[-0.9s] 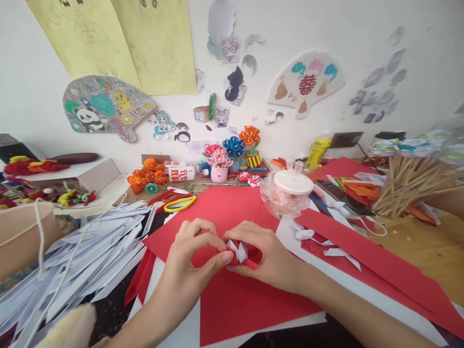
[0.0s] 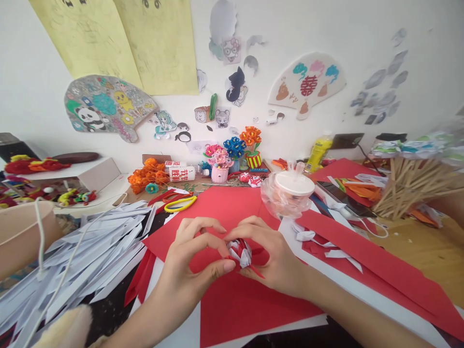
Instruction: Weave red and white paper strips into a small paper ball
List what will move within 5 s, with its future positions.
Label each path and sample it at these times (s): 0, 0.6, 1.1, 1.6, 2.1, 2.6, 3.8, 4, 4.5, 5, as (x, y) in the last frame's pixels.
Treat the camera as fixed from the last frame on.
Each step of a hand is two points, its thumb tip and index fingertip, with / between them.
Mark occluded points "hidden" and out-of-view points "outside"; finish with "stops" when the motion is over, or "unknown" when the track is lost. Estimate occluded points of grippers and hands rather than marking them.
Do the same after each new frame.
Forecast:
red and white woven paper ball: (239, 253) (237, 251) (239, 250) (241, 250) (240, 247) (238, 244) (229, 248) (230, 249) (232, 249) (230, 246)
left hand: (234, 258)/(228, 262) (234, 253)/(224, 249) (232, 257)/(226, 251) (232, 255)/(228, 256) (233, 258)/(230, 249) (227, 250)/(227, 248) (225, 254)/(220, 259) (223, 253)/(221, 261) (227, 254)/(225, 262) (226, 249)/(224, 256)
right hand: (232, 266)/(227, 244) (229, 272)/(225, 239) (231, 277)/(225, 238) (231, 278)/(225, 240) (231, 269)/(225, 237) (240, 283)/(224, 225) (237, 254)/(238, 255) (238, 250)/(239, 259) (240, 250)/(241, 259) (238, 249)/(237, 253)

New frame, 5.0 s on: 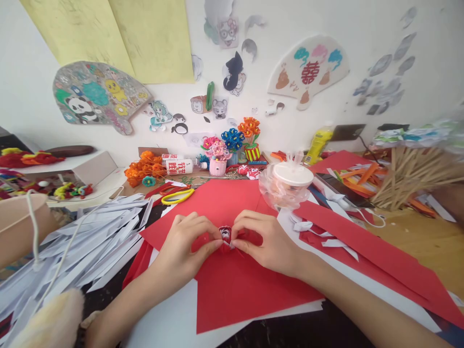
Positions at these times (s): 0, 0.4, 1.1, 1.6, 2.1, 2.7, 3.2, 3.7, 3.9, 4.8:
red and white woven paper ball: (226, 236) (226, 234) (217, 223) (216, 219) (219, 224) (220, 228) (221, 229) (219, 231) stops
left hand: (222, 239)/(220, 246) (217, 238)/(218, 243) (217, 242)/(226, 239) (222, 234)/(223, 234) (226, 236)/(227, 237) (219, 246)/(225, 249) (220, 248)/(224, 251) (222, 254)/(223, 260) (222, 254)/(224, 259) (224, 261)/(226, 263)
right hand: (234, 239)/(233, 243) (244, 242)/(241, 245) (230, 244)/(231, 242) (228, 238)/(228, 230) (230, 237)/(230, 236) (237, 240)/(237, 247) (233, 245)/(238, 250) (235, 249)/(243, 259) stops

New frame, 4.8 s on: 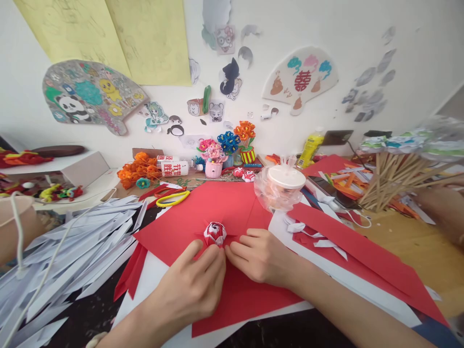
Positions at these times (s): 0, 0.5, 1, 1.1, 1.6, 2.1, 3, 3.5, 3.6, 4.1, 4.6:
left hand: (220, 264)/(222, 265) (218, 259)/(220, 262) (213, 257)/(222, 250) (215, 259)/(222, 254) (211, 246)/(220, 251) (218, 240)/(221, 247) (216, 241)/(218, 249) (216, 238)/(219, 243) (217, 238)/(221, 242) (213, 239)/(222, 245) (209, 239)/(219, 245)
right hand: (231, 251)/(238, 262) (231, 249)/(237, 258) (234, 248)/(233, 254) (233, 249)/(232, 254) (234, 243)/(228, 247) (228, 243)/(227, 247) (237, 240)/(227, 251) (238, 237)/(230, 247) (236, 236)/(231, 245) (234, 236)/(231, 244) (228, 241)/(228, 236)

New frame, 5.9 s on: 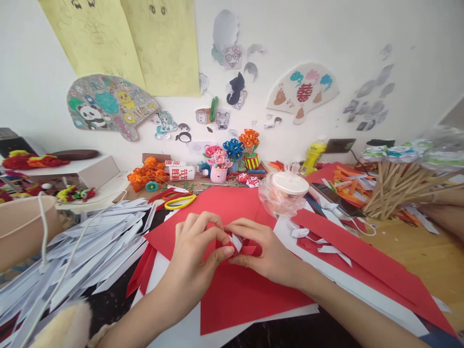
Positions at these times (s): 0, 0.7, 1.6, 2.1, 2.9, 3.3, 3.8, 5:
red and white woven paper ball: (233, 243) (234, 243) (236, 252) (234, 247) (229, 239) stops
left hand: (229, 240)/(227, 252) (231, 238)/(226, 250) (234, 240)/(229, 251) (229, 240)/(225, 249) (226, 242)/(230, 250) (221, 242)/(228, 249) (218, 239)/(228, 250) (218, 240)/(226, 248)
right hand: (226, 260)/(217, 238) (227, 261)/(220, 239) (228, 273)/(218, 246) (227, 268)/(221, 228) (232, 252)/(236, 251) (234, 245)/(235, 246) (241, 244)/(235, 252) (234, 248)/(236, 251)

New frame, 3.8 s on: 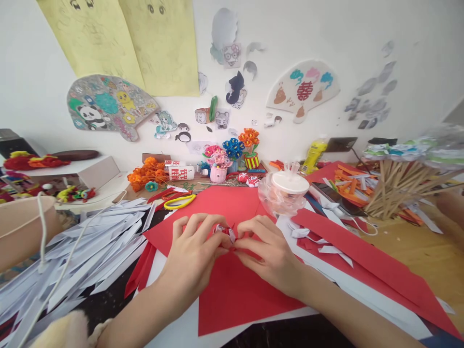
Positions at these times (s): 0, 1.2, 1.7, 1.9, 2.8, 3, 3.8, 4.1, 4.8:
red and white woven paper ball: (227, 235) (227, 237) (228, 237) (226, 237) (226, 225) (227, 231) (229, 244) (224, 234) (237, 247)
left hand: (217, 239)/(227, 250) (217, 240)/(225, 249) (224, 235)/(225, 223) (226, 237)/(230, 224) (232, 240)/(219, 207) (230, 242)/(226, 217) (243, 263)/(234, 246) (228, 247)/(227, 223) (242, 267)/(238, 235)
right hand: (239, 245)/(234, 252) (232, 249)/(235, 251) (234, 247)/(234, 253) (231, 250)/(232, 256) (242, 227)/(241, 229) (242, 226)/(240, 231) (239, 240)/(243, 241) (238, 232)/(236, 221) (240, 243)/(226, 229)

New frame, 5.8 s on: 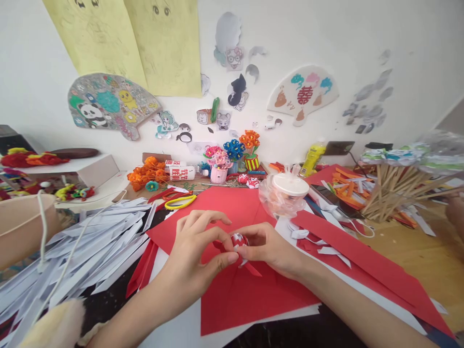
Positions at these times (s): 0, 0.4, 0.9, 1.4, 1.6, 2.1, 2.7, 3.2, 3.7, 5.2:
red and white woven paper ball: (239, 246) (237, 248) (238, 247) (239, 245) (241, 244) (237, 231) (219, 216) (223, 217) (224, 224) (221, 216)
left hand: (235, 252)/(230, 255) (233, 250)/(228, 258) (235, 245)/(229, 254) (233, 242)/(234, 230) (237, 243)/(236, 236) (234, 235)/(232, 227) (214, 221)/(216, 211) (219, 236)/(223, 227) (224, 233)/(227, 231) (216, 232)/(221, 234)
right hand: (235, 253)/(226, 248) (233, 255)/(227, 255) (236, 264)/(229, 256) (237, 262)/(233, 255) (239, 256)/(236, 256) (236, 238)/(232, 243) (228, 220)/(212, 215) (223, 236)/(217, 209) (223, 234)/(218, 215) (229, 227)/(227, 234)

